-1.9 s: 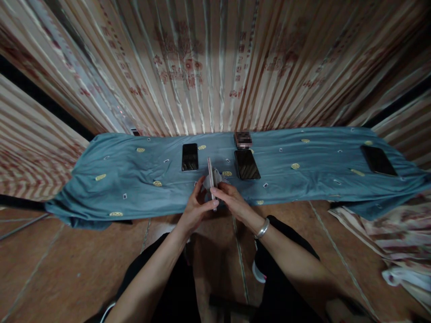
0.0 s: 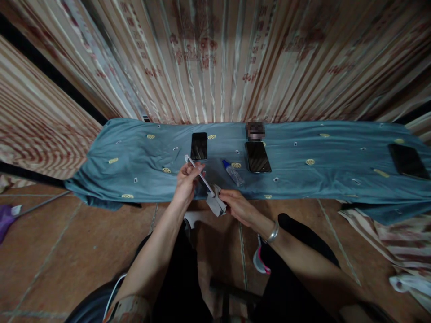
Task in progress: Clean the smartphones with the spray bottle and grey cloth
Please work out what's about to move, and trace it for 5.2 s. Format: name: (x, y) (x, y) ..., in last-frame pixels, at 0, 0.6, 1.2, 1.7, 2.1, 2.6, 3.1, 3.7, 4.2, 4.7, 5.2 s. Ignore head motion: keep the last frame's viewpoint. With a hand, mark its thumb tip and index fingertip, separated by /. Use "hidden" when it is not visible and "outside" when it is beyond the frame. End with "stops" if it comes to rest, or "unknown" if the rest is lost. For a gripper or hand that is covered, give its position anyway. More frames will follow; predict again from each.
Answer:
white smartphone: (201, 177) (205, 179) (203, 175) (218, 191) (213, 191) (218, 195) (204, 186) (195, 178) (201, 178) stops
grey cloth: (216, 204) (222, 190) (204, 184) (213, 171) (209, 173) (214, 169) (206, 177) (208, 193) (207, 187) (209, 189) (217, 194)
left hand: (203, 165)/(196, 165) (202, 165)/(200, 168) (200, 165)/(212, 168) (213, 174)/(220, 176) (208, 173)/(218, 175) (215, 181)/(218, 179) (198, 171)/(205, 169) (197, 169)/(194, 170) (204, 170)/(193, 164) (194, 163)/(196, 170) (189, 161)/(207, 165)
right hand: (214, 195)/(216, 203) (223, 189)/(217, 194) (216, 201)/(203, 185) (220, 186)/(208, 171) (219, 190)/(205, 177) (220, 179)/(209, 167) (215, 185)/(200, 178) (210, 193)/(204, 191) (210, 188)/(207, 186) (214, 194)/(208, 189) (221, 195)/(213, 189)

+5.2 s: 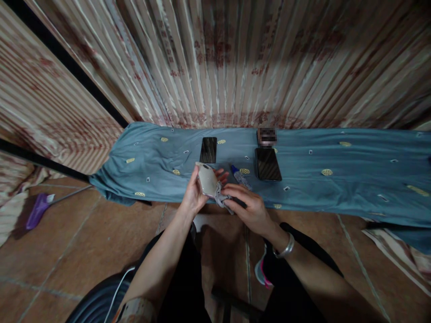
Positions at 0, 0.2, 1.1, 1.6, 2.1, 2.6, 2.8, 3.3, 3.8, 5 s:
white smartphone: (207, 180) (209, 182) (229, 201) (225, 193) (214, 186) (216, 182) (217, 178) (217, 175) (212, 177) (213, 176)
grey cloth: (222, 198) (218, 202) (229, 174) (227, 179) (219, 190) (223, 188) (232, 192) (235, 196) (230, 204) (209, 190)
left hand: (197, 164)/(214, 169) (202, 165)/(220, 169) (228, 184)/(234, 187) (223, 178)/(226, 182) (213, 173)/(215, 176) (211, 170)/(211, 173) (204, 167)/(208, 171) (205, 169)/(208, 165) (201, 170)/(217, 167) (202, 169)/(218, 174)
right hand: (226, 200)/(218, 193) (225, 203)/(214, 195) (234, 185)/(226, 171) (233, 189)/(221, 180) (225, 200)/(213, 191) (223, 201)/(217, 189) (225, 194)/(223, 187) (231, 185)/(229, 186) (224, 190)/(222, 191) (215, 210)/(205, 195)

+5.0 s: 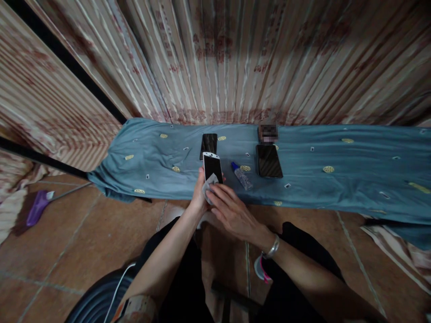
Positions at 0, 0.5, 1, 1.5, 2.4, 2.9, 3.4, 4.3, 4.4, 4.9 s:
white smartphone: (213, 173) (224, 187) (229, 187) (220, 181) (206, 172) (206, 171) (204, 172) (222, 185) (223, 185) (226, 184)
grey cloth: (209, 187) (223, 167) (232, 162) (227, 168) (214, 182) (205, 182) (207, 184) (222, 163) (224, 163) (229, 161)
left hand: (202, 166)/(219, 171) (220, 179)/(227, 171) (223, 177)/(229, 165) (213, 171)/(221, 163) (195, 164)/(205, 160) (196, 165)/(208, 165) (192, 165)/(209, 168) (216, 174)/(224, 168) stops
right hand: (215, 207)/(205, 192) (219, 195)/(219, 171) (226, 186)/(229, 162) (222, 190)/(224, 168) (209, 213)/(210, 186) (201, 222)/(202, 189) (205, 221)/(204, 192) (217, 192)/(220, 168) (218, 191)/(222, 166) (223, 187)/(227, 163)

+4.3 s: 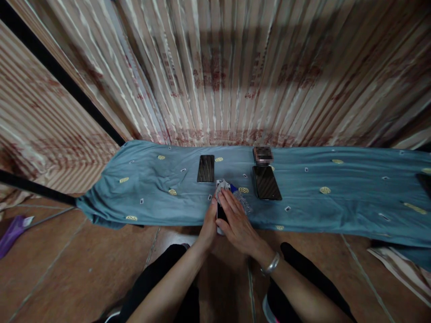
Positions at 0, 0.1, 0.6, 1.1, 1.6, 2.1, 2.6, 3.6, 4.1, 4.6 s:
white smartphone: (222, 210) (222, 210) (226, 210) (221, 206) (210, 198) (220, 204) (227, 212) (223, 208) (228, 210) (219, 201)
grey cloth: (222, 188) (224, 187) (229, 185) (229, 188) (216, 199) (223, 194) (230, 186) (224, 191) (235, 184) (226, 193)
left hand: (215, 199)/(223, 191) (217, 200)/(224, 191) (219, 199)/(226, 189) (212, 194)/(220, 187) (201, 189)/(211, 185) (213, 193)/(223, 189) (223, 200)/(230, 192) (215, 195)/(227, 193) (224, 200)/(230, 190) (213, 191)/(220, 184)
right hand: (217, 219)/(219, 193) (218, 217)/(222, 191) (223, 213)/(226, 187) (223, 211)/(226, 188) (212, 234)/(213, 205) (218, 223)/(220, 196) (224, 212)/(227, 187) (217, 226)/(217, 200) (228, 210)/(231, 185) (226, 212)/(226, 190)

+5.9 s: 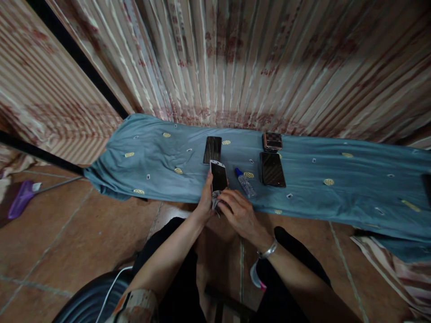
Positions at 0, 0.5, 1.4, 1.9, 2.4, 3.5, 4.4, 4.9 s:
white smartphone: (219, 181) (217, 180) (231, 194) (234, 196) hidden (211, 181) (219, 190) (224, 196)
grey cloth: (217, 201) (213, 193) (229, 172) (240, 181) (242, 187) (218, 207) (208, 195) (222, 179)
left hand: (211, 172)/(224, 179) (206, 167)/(223, 169) (238, 193)/(237, 179) (238, 195)/(238, 177) unknown
right hand: (220, 203)/(214, 200) (218, 202)/(207, 191) (236, 182)/(228, 166) (244, 179)/(238, 168) (244, 181)/(237, 173) (220, 207)/(211, 196) (210, 213)/(203, 193) (219, 201)/(218, 176)

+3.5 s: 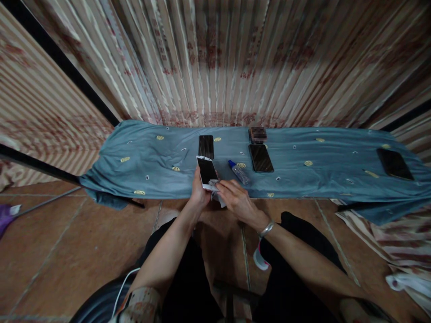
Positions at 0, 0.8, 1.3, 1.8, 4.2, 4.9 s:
white smartphone: (208, 173) (216, 180) (221, 184) (224, 185) hidden (229, 180)
grey cloth: (218, 194) (207, 183) (219, 168) (221, 165) (217, 183) (239, 173)
right hand: (220, 193)/(210, 185) (211, 199)/(203, 182) (218, 188)/(215, 165) (221, 181)/(219, 160) (216, 198)/(217, 177) (243, 166)/(233, 161)

